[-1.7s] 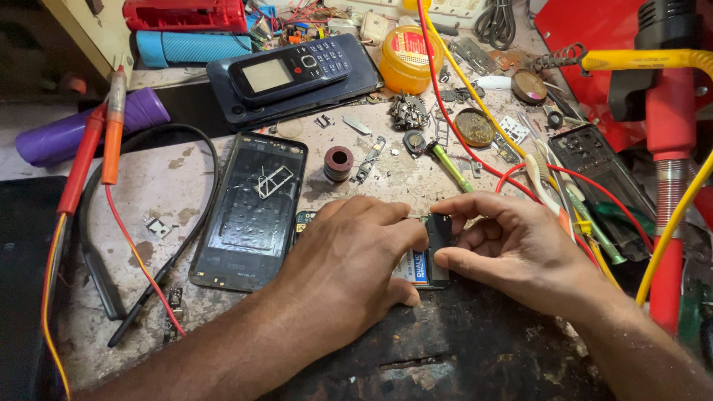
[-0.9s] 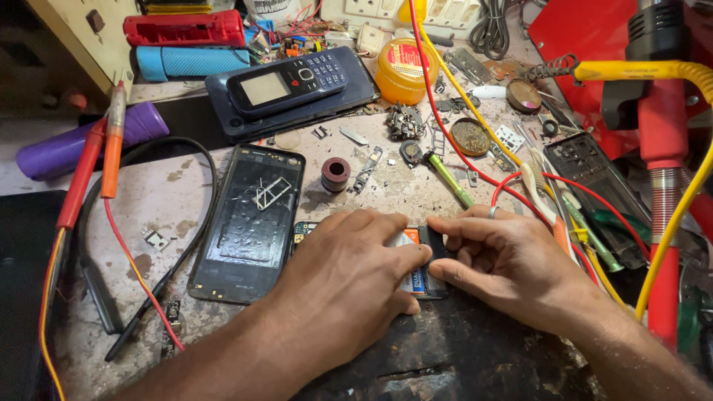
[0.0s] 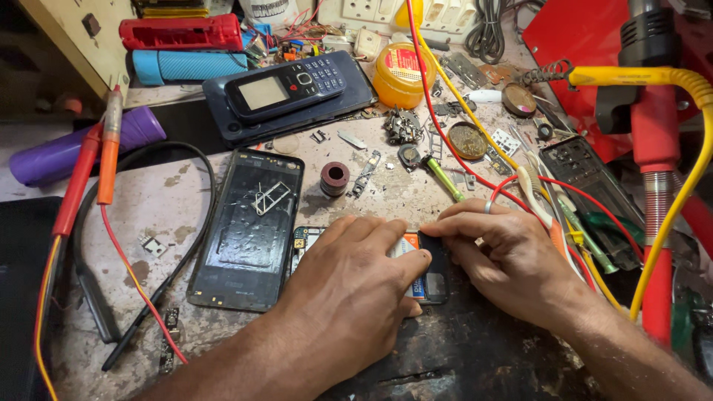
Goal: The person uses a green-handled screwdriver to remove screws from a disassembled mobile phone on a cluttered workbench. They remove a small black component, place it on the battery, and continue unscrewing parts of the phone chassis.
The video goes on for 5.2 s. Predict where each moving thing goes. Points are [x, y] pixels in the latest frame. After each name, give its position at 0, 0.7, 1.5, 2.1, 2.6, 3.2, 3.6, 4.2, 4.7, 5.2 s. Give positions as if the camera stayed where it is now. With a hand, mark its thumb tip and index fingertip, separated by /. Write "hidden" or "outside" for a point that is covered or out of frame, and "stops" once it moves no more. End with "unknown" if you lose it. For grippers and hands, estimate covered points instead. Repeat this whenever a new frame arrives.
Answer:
green-handled screwdriver: [446, 182] [446, 182] [481, 166] [482, 150] [469, 156] [480, 174] [474, 181] [472, 184] [474, 220] [488, 215]
small black phone component: [433, 263] [436, 263] [426, 250] stops
left hand: [415, 313]/[416, 272] [414, 317]/[421, 266] [397, 302]/[428, 275] [425, 319]/[422, 279] [416, 308]/[427, 275] [406, 305]/[430, 271] [397, 302]/[430, 273] [391, 306]/[430, 273] [397, 298]/[419, 274] [396, 302]/[418, 284]
right hand: [449, 242]/[426, 231] [476, 303]/[442, 261] [472, 187]/[522, 101] [458, 181]/[522, 125] [452, 185]/[507, 122] [472, 206]/[518, 129] [463, 218]/[504, 138] [462, 219]/[502, 140] [475, 238]/[523, 196] [461, 243]/[527, 180]

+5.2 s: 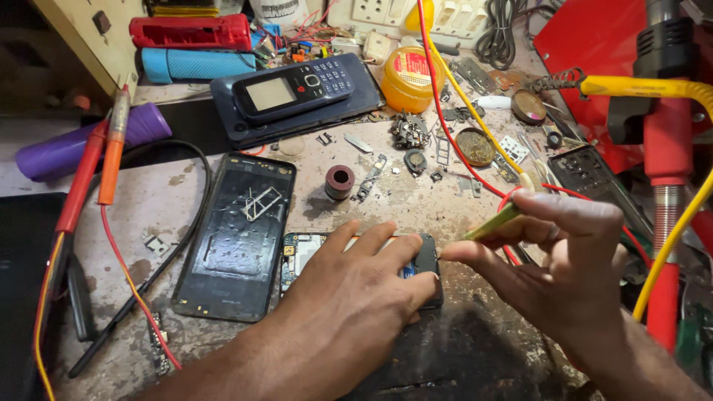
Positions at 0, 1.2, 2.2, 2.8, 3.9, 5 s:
green-handled screwdriver: [488, 225] [466, 235] [464, 168] [487, 209] [482, 238] [483, 241]
right hand: [461, 251]/[529, 190] [453, 266]/[499, 221] [442, 189]/[503, 143] [479, 230]/[522, 166] [462, 262]/[536, 203] [462, 263]/[529, 212]

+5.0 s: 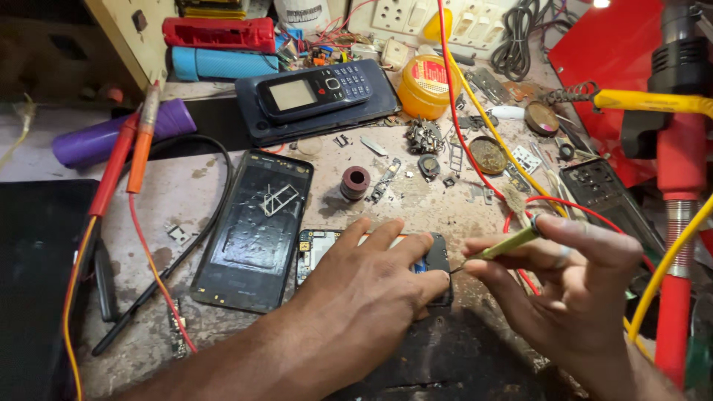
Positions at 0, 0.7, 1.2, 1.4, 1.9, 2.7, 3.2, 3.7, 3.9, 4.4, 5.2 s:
green-handled screwdriver: [501, 246] [503, 231] [496, 153] [495, 152] [496, 152] [488, 176] [485, 185] [485, 198] [484, 196] [488, 194] [475, 205]
left hand: [418, 308]/[426, 297] [418, 307]/[428, 295] [400, 303]/[427, 286] [402, 306]/[426, 285] [397, 309]/[402, 281] [400, 305]/[406, 282] [398, 306]/[402, 288] [408, 302]/[416, 274] [404, 303]/[419, 269] [406, 301]/[428, 261] [406, 298]/[424, 269]
right hand: [478, 267]/[550, 219] [496, 254]/[560, 198] [475, 174]/[534, 123] [472, 173]/[529, 122] [474, 174]/[539, 124] [468, 201]/[522, 132] [467, 212]/[518, 147] [470, 216]/[529, 170] [464, 218]/[522, 169] [464, 217]/[527, 169] [463, 227]/[513, 190]

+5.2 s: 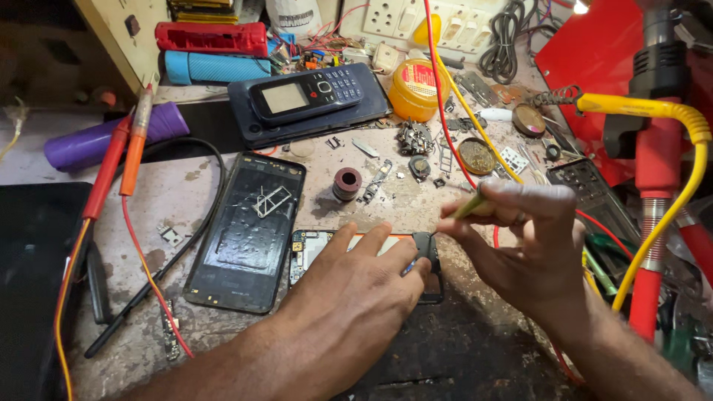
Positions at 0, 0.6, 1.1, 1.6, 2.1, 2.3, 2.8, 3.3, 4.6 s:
green-handled screwdriver: [466, 208] [502, 183] [488, 192] [504, 209] [488, 226] [487, 226] [483, 232] [483, 232] [493, 267]
left hand: [399, 300]/[417, 272] [391, 307]/[413, 271] [391, 305]/[403, 287] [389, 305]/[405, 285] [387, 308]/[407, 282] [391, 302]/[410, 277] [395, 305]/[412, 277] [399, 305]/[413, 277] [403, 315]/[407, 292]
right hand: [454, 230]/[501, 194] [481, 198]/[540, 148] [469, 210]/[525, 166] [487, 229]/[544, 162] [480, 249]/[520, 181] [479, 251]/[516, 184] [474, 257]/[509, 189] [475, 257]/[510, 192] [490, 297]/[540, 245]

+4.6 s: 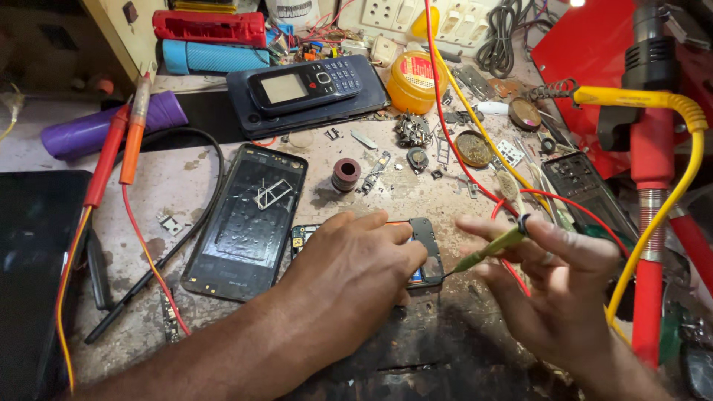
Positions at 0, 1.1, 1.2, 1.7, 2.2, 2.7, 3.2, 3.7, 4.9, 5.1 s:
green-handled screwdriver: [488, 250] [492, 251] [489, 256] [494, 218] [496, 161] [493, 163] [463, 170] [458, 172] [450, 187] [442, 186]
left hand: [400, 297]/[404, 274] [407, 298]/[414, 273] [406, 299]/[413, 273] [404, 296]/[413, 273] [405, 300]/[399, 268] [403, 299]/[401, 268] [407, 306]/[388, 280] [406, 305]/[391, 280] [421, 348]/[387, 263] [437, 348]/[411, 238]
right hand: [484, 279]/[533, 227] [483, 283]/[543, 242] [474, 279]/[530, 226] [481, 237]/[526, 184] [478, 179]/[532, 125] [474, 182]/[528, 125] [452, 181]/[498, 130] [451, 184]/[495, 130] [449, 189]/[485, 150] [443, 204]/[477, 163]

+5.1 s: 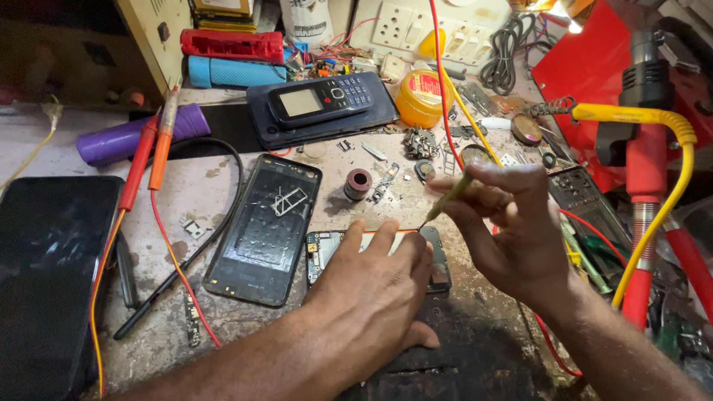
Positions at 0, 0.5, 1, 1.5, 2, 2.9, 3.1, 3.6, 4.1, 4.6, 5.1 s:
green-handled screwdriver: [449, 196] [450, 200] [439, 206] [405, 164] [408, 165] [501, 238] [497, 236] [488, 255] [482, 251] [474, 257] [469, 270]
left hand: [443, 350]/[418, 245] [435, 347]/[407, 262] [431, 341]/[419, 259] [434, 343]/[408, 271] [429, 344]/[408, 274] [396, 294]/[397, 287] [393, 295]/[398, 287] [392, 292]/[396, 281] [393, 294]/[401, 285] [399, 288]/[405, 280] [398, 287]/[407, 276]
right hand: [450, 213]/[481, 175] [429, 220]/[477, 176] [422, 221]/[466, 183] [390, 187]/[435, 127] [392, 186]/[439, 128] [479, 258]/[542, 198] [478, 256]/[538, 199] [465, 278]/[528, 228] [468, 271]/[525, 228] [466, 278]/[515, 234] [459, 292]/[506, 255]

